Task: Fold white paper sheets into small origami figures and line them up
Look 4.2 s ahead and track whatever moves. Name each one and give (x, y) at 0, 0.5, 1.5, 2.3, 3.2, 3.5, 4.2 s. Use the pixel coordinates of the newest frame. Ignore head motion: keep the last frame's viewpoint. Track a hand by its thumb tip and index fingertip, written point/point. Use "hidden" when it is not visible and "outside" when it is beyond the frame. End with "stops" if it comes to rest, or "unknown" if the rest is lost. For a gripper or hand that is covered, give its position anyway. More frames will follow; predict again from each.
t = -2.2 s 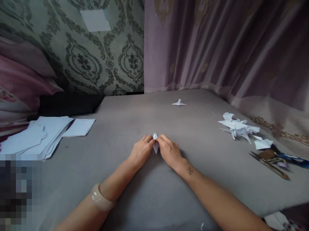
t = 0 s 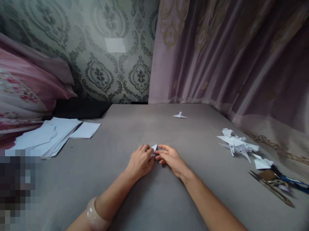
left hand: (152, 157)/(154, 153) (148, 154)/(153, 153) (153, 156)/(155, 155) (149, 143)/(152, 149) (149, 153)/(150, 154) (146, 158)/(152, 156) (150, 153)/(150, 156)
right hand: (159, 154)/(157, 147) (156, 155)/(156, 151) (158, 153)/(152, 153) (154, 148)/(154, 150) (163, 154)/(155, 152) (160, 158)/(153, 154) (157, 152)/(156, 155)

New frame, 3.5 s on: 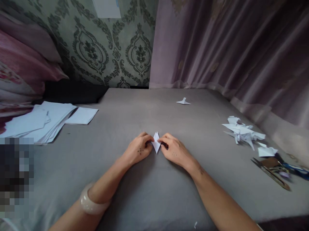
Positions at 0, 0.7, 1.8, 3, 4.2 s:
left hand: (148, 145)/(155, 143) (152, 140)/(152, 143) (150, 145)/(155, 146) (155, 142)/(156, 144) (155, 140)/(154, 133)
right hand: (164, 145)/(156, 142) (160, 139)/(159, 142) (167, 145)/(160, 144) (164, 145)/(161, 141) (169, 137)/(165, 135)

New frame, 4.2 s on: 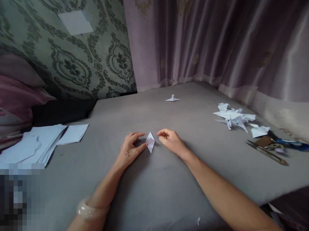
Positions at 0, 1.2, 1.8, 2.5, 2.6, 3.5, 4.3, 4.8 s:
white origami figure: (150, 142) (150, 143) (149, 142) (149, 142) (149, 142) (149, 142) (146, 138) (146, 136)
left hand: (147, 143)/(146, 136) (149, 139)/(150, 139) (150, 140)/(151, 141) (150, 139)/(152, 140) (150, 139)/(152, 140) (150, 139)/(152, 142) (145, 140)/(143, 137) (144, 137)/(145, 140)
right hand: (161, 138)/(157, 135) (156, 140)/(152, 140) (150, 137)/(151, 140) (149, 138)/(152, 140) (150, 138)/(152, 140) (151, 139)/(155, 142) (156, 136)/(158, 139) (157, 137)/(155, 138)

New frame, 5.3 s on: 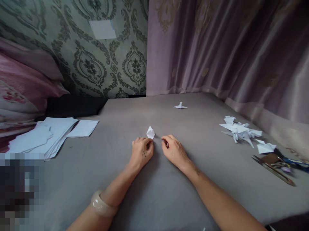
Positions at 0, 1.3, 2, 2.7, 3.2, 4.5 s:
white origami figure: (151, 133) (158, 148) stops
left hand: (152, 143)/(154, 143) (157, 146)/(157, 148) (158, 145)/(160, 146) stops
right hand: (164, 142)/(160, 140) (167, 146)/(162, 146) (166, 146)/(161, 146) (160, 143)/(160, 146) (161, 144)/(162, 147) (164, 146)/(166, 147)

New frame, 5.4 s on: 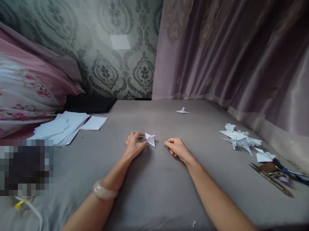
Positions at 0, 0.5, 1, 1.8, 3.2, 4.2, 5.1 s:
white origami figure: (151, 140) (151, 139) (167, 112) stops
left hand: (145, 142)/(145, 137) (148, 139)/(148, 141) (165, 112)/(164, 113) (170, 111)/(168, 112) (168, 115)/(165, 116) (132, 133)/(133, 133) (102, 126)/(96, 121)
right hand: (165, 144)/(166, 146) (165, 145)/(166, 147) (170, 145)/(171, 148) (171, 147)/(172, 149) (169, 145)/(170, 149) (152, 143)/(151, 137) (147, 144)/(147, 137)

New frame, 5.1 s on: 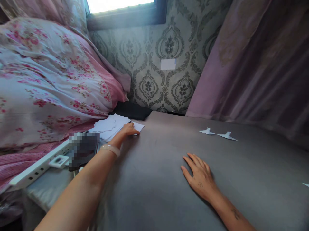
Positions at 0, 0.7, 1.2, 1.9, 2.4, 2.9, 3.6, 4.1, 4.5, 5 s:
small square white paper sheet: (137, 127) (138, 127) (135, 125) (184, 140) (192, 171) (189, 166) (190, 173) (199, 179) (199, 174) (197, 172)
left hand: (139, 133)/(134, 127) (139, 132)/(137, 128) (138, 127)/(138, 126) (175, 142)/(172, 140) (185, 160)/(183, 161) (190, 164)/(186, 159) (175, 161)/(180, 162) (183, 177)/(191, 178) (190, 176)/(187, 176) (186, 169)/(183, 174)
right hand: (184, 167)/(184, 158) (184, 167)/(184, 158) (185, 167)/(184, 158) (203, 156)/(192, 158) (198, 163)/(194, 164) (196, 162)/(200, 173) (202, 176)/(196, 173) (205, 177)/(205, 184) (211, 194)/(210, 188) (208, 176)/(213, 186)

